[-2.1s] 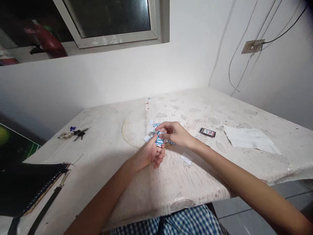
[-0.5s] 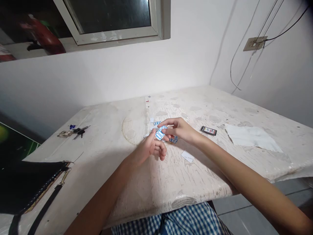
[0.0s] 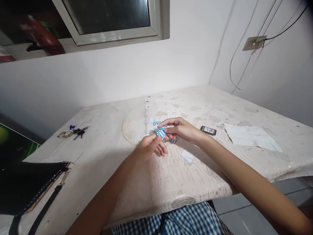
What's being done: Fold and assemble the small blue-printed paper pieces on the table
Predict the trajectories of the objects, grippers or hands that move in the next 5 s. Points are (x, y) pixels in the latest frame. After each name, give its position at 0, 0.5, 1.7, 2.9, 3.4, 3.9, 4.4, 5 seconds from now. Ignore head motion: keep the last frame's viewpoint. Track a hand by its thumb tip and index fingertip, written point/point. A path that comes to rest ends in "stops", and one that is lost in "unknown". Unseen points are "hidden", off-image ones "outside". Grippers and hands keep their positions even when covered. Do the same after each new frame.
left hand: (162, 134)/(167, 141) (161, 134)/(166, 142) (155, 129)/(163, 138) (157, 131)/(162, 142) (156, 131)/(163, 140) (155, 130)/(162, 142) (157, 133)/(162, 144) (156, 132)/(162, 148)
right hand: (164, 131)/(158, 128) (162, 131)/(157, 131) (160, 127)/(154, 125) (161, 128)/(155, 127) (159, 133)/(156, 130) (158, 135)/(155, 133) (158, 137)/(155, 133) (161, 135)/(155, 136)

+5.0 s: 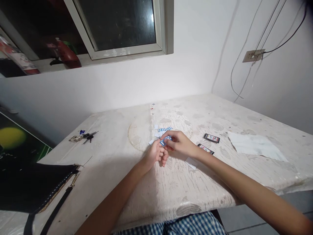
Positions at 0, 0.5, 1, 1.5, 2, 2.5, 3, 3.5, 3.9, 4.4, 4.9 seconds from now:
stack of blue-printed paper pieces: (165, 140) (164, 140) (165, 138) (157, 132) (148, 130) (147, 129) (149, 130) (164, 139) (163, 140) (146, 131) (142, 130)
left hand: (161, 138)/(167, 153) (161, 138)/(165, 153) (165, 140)/(166, 148) (161, 137)/(162, 140) (153, 133)/(153, 134) (152, 132)/(153, 133) (154, 134)/(155, 135) (169, 142)/(168, 144) (170, 142)/(171, 141) (150, 134)/(151, 135) (146, 134)/(146, 133)
right hand: (166, 141)/(161, 141) (166, 140)/(161, 141) (166, 138)/(161, 135) (168, 136)/(163, 131) (162, 148)/(165, 146) (161, 144)/(165, 148) (168, 137)/(163, 137) (165, 136)/(164, 136) (166, 138)/(163, 135) (165, 146)/(164, 139) (159, 149)/(165, 143)

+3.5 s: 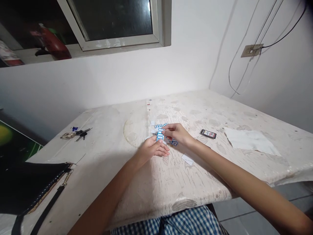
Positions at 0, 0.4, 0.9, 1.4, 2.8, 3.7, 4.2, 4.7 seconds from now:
stack of blue-printed paper pieces: (160, 136) (160, 137) (142, 127) (137, 126) (161, 137) stops
left hand: (166, 139)/(165, 141) (166, 139)/(167, 137) (146, 131)/(146, 132) (141, 130)/(142, 129) (163, 139)/(164, 142) (169, 145)/(167, 141) stops
right hand: (162, 133)/(160, 132) (163, 135)/(159, 131) (161, 143)/(160, 135) (155, 145)/(162, 140) (164, 131)/(160, 130) (163, 134)/(157, 134) (162, 133)/(159, 133) (163, 134)/(157, 137)

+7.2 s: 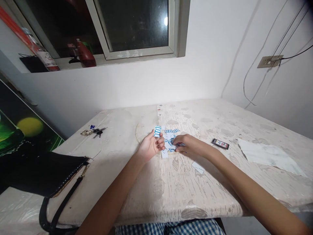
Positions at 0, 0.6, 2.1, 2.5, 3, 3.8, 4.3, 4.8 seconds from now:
stack of blue-printed paper pieces: (157, 132) (162, 135) (168, 139) (157, 131) (159, 134) (165, 139) (170, 141) (169, 142)
small blue-printed paper piece: hidden hidden hidden (175, 144) (176, 141) (174, 137) hidden hidden
left hand: (156, 129)/(160, 135) (160, 133)/(165, 140) (166, 137)/(172, 145) (155, 130)/(160, 135) (157, 132)/(162, 137) (163, 136)/(169, 143) (168, 137)/(175, 147) (168, 137)/(173, 148)
right hand: (176, 149)/(177, 151) (178, 137)/(176, 137) (177, 132)/(175, 126) (178, 149)/(173, 147) (182, 145)/(180, 147) (176, 133)/(171, 132) (171, 138)/(167, 135) (170, 139)/(169, 137)

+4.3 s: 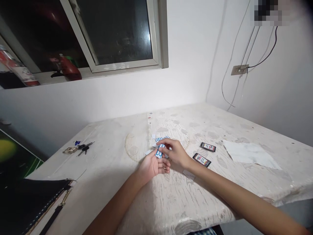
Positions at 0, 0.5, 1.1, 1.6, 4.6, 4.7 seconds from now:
stack of blue-printed paper pieces: (160, 151) (160, 153) (159, 154) (161, 151) (150, 144) (150, 144)
left hand: (158, 148)/(165, 158) (158, 148)/(163, 159) (158, 148)/(162, 162) (157, 149)/(166, 160) (152, 145)/(154, 149) (152, 146)/(154, 149)

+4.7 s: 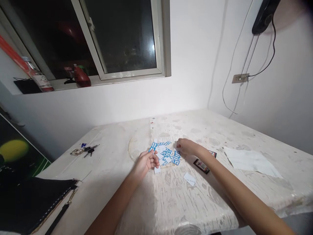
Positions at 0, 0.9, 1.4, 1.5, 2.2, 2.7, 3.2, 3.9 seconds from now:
stack of blue-printed paper pieces: (153, 148) (159, 154) (162, 155) (163, 155) (164, 153) (165, 154) (163, 159) (159, 155)
left hand: (155, 149)/(157, 153) (162, 154)/(164, 161) (165, 156)/(166, 162) (166, 157)/(167, 163) (166, 156)/(169, 162) (167, 156)/(170, 163) (163, 153)/(169, 169) (160, 154)/(162, 158)

